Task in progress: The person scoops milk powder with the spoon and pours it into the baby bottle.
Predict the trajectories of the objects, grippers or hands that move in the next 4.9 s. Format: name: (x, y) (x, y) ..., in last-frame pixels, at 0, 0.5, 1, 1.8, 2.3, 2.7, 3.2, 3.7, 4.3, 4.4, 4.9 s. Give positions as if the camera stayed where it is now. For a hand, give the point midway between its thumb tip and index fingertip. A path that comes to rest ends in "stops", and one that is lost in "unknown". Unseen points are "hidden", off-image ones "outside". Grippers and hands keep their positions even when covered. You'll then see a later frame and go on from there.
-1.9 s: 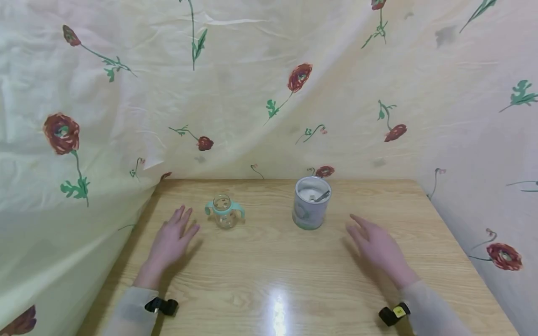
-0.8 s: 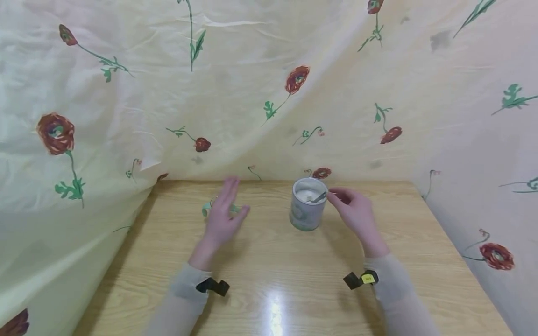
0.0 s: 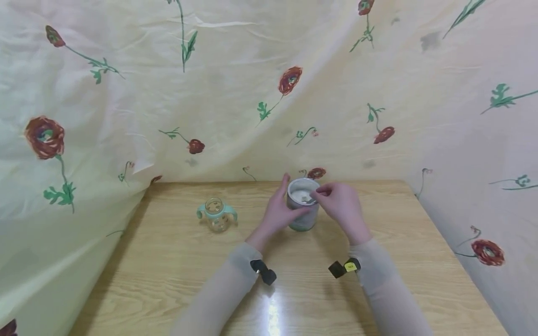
right hand: (323, 194) (317, 193) (317, 196) (322, 191) (331, 196) (333, 200) (330, 201) (333, 201) stops

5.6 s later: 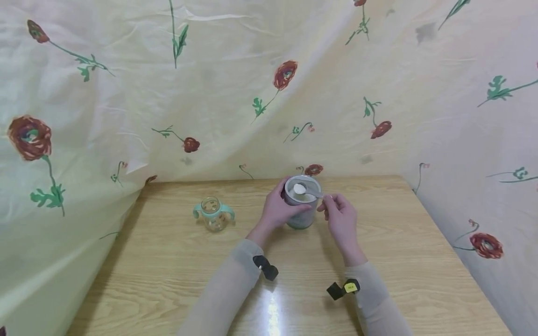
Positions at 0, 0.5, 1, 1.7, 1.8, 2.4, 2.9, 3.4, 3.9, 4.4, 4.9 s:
metal measuring spoon: (310, 192) (309, 193) (312, 190) (313, 188) (313, 187) (298, 186) (284, 186) (259, 191) (231, 197) (229, 200) (226, 204)
left hand: (311, 190) (309, 189) (302, 190) (297, 189) (292, 188) (241, 196) (203, 201) (215, 206) (223, 209) stops
right hand: (333, 198) (331, 198) (334, 195) (336, 196) (336, 196) (323, 194) (311, 194) (285, 196) (255, 199) (251, 201) (246, 205)

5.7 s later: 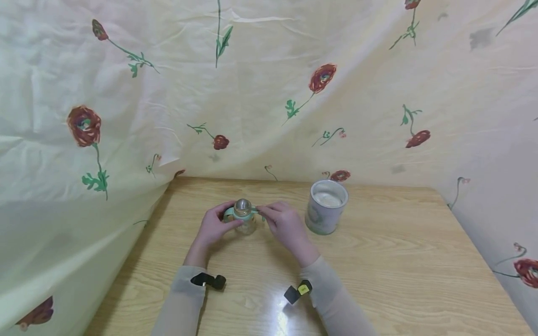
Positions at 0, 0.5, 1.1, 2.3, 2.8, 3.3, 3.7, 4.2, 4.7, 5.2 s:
metal measuring spoon: (250, 207) (251, 207) (251, 207) (252, 207) (254, 204) (256, 199) (272, 193) (311, 185) (340, 181) (339, 191)
left hand: (250, 211) (250, 212) (250, 211) (250, 211) (249, 210) (249, 208) (250, 202) (263, 196) (295, 198) (319, 200)
right hand: (267, 211) (267, 211) (268, 211) (270, 209) (273, 206) (278, 200) (299, 195) (339, 191) (367, 185) (360, 192)

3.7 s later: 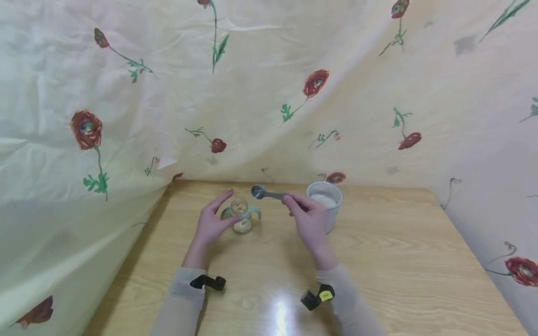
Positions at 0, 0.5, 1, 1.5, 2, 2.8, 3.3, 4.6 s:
metal measuring spoon: (268, 194) (306, 186) (334, 182) (333, 192) (328, 194) (321, 200) (321, 203) (334, 199)
left hand: (247, 203) (259, 197) (291, 199) (314, 201) (323, 201) (324, 199) (325, 199) (331, 200)
right hand: (294, 196) (333, 191) (360, 186) (354, 193) (342, 198) (332, 201) (339, 202) (359, 200)

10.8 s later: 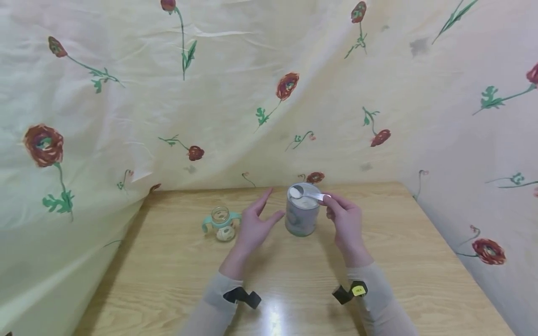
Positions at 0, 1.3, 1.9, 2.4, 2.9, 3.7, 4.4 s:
metal measuring spoon: (307, 194) (261, 201) (242, 202) (235, 205) (234, 205) (231, 209) (228, 214)
left hand: (287, 199) (226, 207) (224, 211) (227, 215) stops
right hand: (331, 195) (285, 201) (265, 202) (258, 203) (256, 204) (250, 209) (244, 217)

